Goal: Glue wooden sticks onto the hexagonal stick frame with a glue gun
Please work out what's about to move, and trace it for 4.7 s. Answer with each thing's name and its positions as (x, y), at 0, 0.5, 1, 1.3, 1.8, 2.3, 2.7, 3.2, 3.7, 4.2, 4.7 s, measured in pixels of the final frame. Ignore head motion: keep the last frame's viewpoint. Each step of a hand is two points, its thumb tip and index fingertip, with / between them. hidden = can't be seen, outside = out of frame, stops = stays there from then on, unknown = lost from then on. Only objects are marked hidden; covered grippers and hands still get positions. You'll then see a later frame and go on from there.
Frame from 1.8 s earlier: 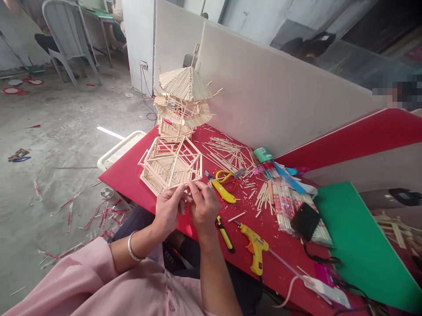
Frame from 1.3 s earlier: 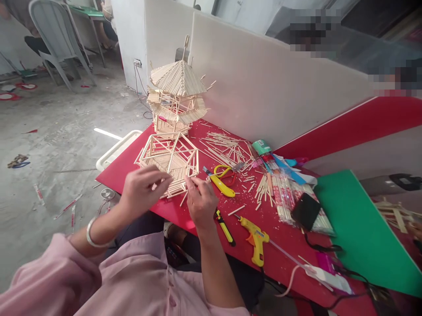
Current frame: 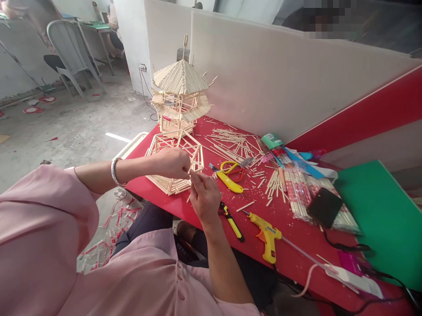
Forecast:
short wooden stick: (190, 173) (190, 173) (211, 210) (218, 206) (204, 198) (206, 199) (211, 199) (214, 201) (219, 205) (209, 211) (210, 212)
black and yellow cutting pliers: (229, 219) (229, 219) (229, 219) (229, 219) (229, 219) (224, 212) (240, 226) (235, 223) (238, 233) (229, 232) (228, 232)
left hand: (184, 173)/(179, 178) (183, 172)/(176, 177) (203, 216)/(206, 217) (219, 214)/(211, 218) (210, 202)/(205, 204) (210, 202)/(206, 202) (216, 201)/(211, 201) (216, 202)/(211, 211) (220, 207)/(221, 212) (214, 211)/(202, 222) (217, 213)/(201, 224)
right hand: (194, 181)/(188, 169) (193, 181)/(189, 170) (234, 200)/(231, 190) (228, 204)/(229, 197) (218, 197)/(225, 186) (222, 237)/(230, 213) (219, 248)/(217, 221) (217, 244)/(225, 215) (215, 250)/(211, 227) (215, 258)/(213, 227) (211, 256)/(210, 229)

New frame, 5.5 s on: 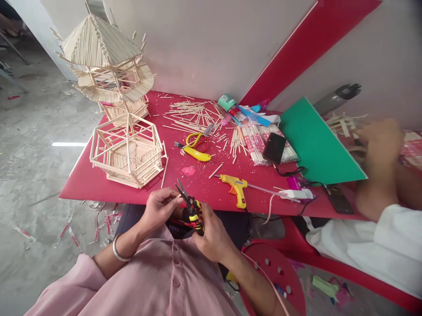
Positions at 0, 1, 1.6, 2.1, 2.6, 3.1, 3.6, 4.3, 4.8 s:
short wooden stick: (177, 197) (180, 192) (177, 191) (180, 195) (176, 191) (177, 189) (175, 186) (173, 183) (162, 177)
black and yellow cutting pliers: (192, 209) (206, 201) (195, 205) (198, 209) (196, 208) (194, 205) (189, 206) (189, 185) (191, 196)
left hand: (184, 197)/(181, 201) (184, 192)/(182, 200) (182, 191)/(179, 200) (183, 194)/(177, 204) (181, 192)/(175, 202) (181, 189)/(178, 198) (179, 188)/(177, 196) (176, 185)/(178, 184) (149, 195)/(151, 196)
right hand: (199, 231)/(192, 209) (206, 229)/(199, 213) (204, 224)/(197, 200) (201, 228)/(195, 216) (205, 226)/(196, 206) (202, 223)/(196, 201) (195, 223)/(190, 201) (191, 196)/(200, 181) (171, 160)/(168, 164)

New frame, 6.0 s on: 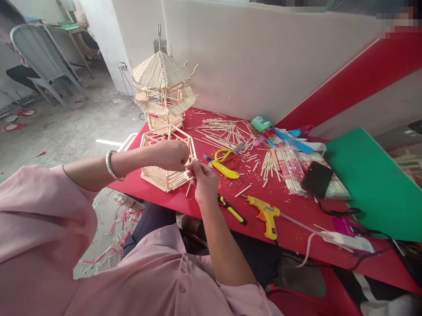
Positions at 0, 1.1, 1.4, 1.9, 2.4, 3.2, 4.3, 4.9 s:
short wooden stick: (187, 165) (184, 168) (185, 168) (203, 199) (210, 191) (208, 188) (205, 189) (203, 188)
yellow utility knife: (224, 169) (224, 169) (224, 169) (224, 169) (222, 168) (226, 198) (227, 199) (251, 184)
left hand: (181, 165)/(174, 170) (176, 167)/(169, 168) (177, 168)/(172, 171) (205, 202)/(205, 199) (220, 194)/(215, 192) (220, 190)/(209, 194) (216, 190)/(208, 194) (213, 193)/(207, 193)
right hand: (194, 159)/(190, 164) (189, 162)/(190, 167) (189, 163)/(190, 168) (223, 183)/(219, 181) (223, 174)/(223, 171) (224, 203)/(228, 193) (226, 202)/(231, 203) (248, 189)/(252, 192)

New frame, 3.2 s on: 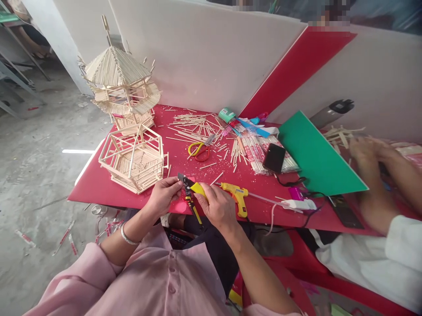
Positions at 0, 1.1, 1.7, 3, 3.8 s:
short wooden stick: (179, 183) (175, 184) (172, 184) (165, 187) (165, 194)
yellow utility knife: (198, 189) (199, 190) (218, 172) (199, 168) (202, 176)
left hand: (188, 182)/(182, 188) (184, 183)/(180, 189) (180, 187)/(179, 188) (167, 191)/(169, 188) (168, 192)/(160, 201)
right hand: (196, 194)/(200, 184) (197, 193)/(203, 192) (215, 177)/(221, 179) (198, 167)/(207, 171) (195, 188)/(188, 182)

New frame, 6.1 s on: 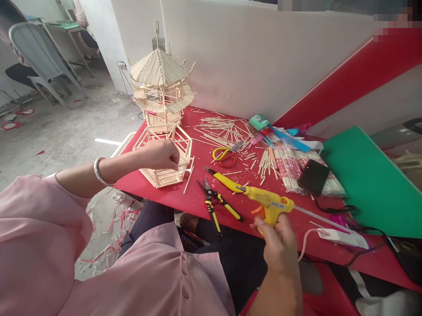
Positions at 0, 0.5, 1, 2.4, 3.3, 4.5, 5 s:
short wooden stick: (185, 169) (183, 168) (180, 169) (175, 167) stops
yellow hot glue gun: (270, 202) (227, 181) (223, 177) (266, 201) (271, 199) (200, 184) (195, 188)
left hand: (174, 167)/(172, 168) (172, 167)/(168, 168) (165, 166)/(163, 169) (171, 164)/(169, 167) (168, 163)/(169, 167) stops
right hand: (257, 215)/(260, 212) (215, 188)/(224, 193) (212, 184)/(220, 188) (265, 206)/(269, 201) (261, 205)/(265, 203) (198, 189)/(203, 180) (200, 194)/(202, 183)

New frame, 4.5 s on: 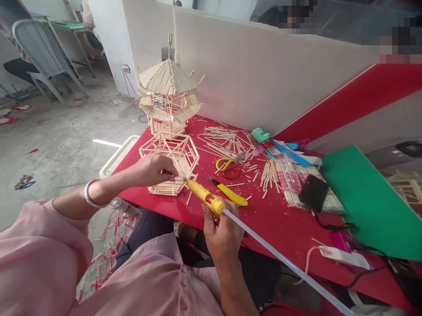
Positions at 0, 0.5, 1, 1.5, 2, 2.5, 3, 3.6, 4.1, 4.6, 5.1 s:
yellow hot glue gun: (208, 200) (204, 204) (198, 205) (196, 205) (198, 205) (197, 206) (197, 207) (197, 207) (207, 209) (207, 208) (225, 199)
left hand: (172, 176)/(176, 178) (172, 175)/(176, 178) (173, 177)/(176, 180) (173, 178)/(177, 180) (172, 179)/(177, 180) (173, 180)/(176, 180) (173, 180)/(176, 181) (171, 178)/(175, 183) (168, 177)/(172, 182) (170, 179)/(171, 180) (151, 175)/(153, 173)
right hand: (206, 205)/(211, 195) (208, 210)/(211, 198) (207, 213)/(207, 200) (204, 213)/(205, 200) (203, 213)/(206, 200) (203, 212)/(206, 201) (204, 214)/(206, 200) (205, 214)/(205, 200) (211, 217)/(214, 204) (207, 214)/(212, 202) (217, 206)/(226, 208)

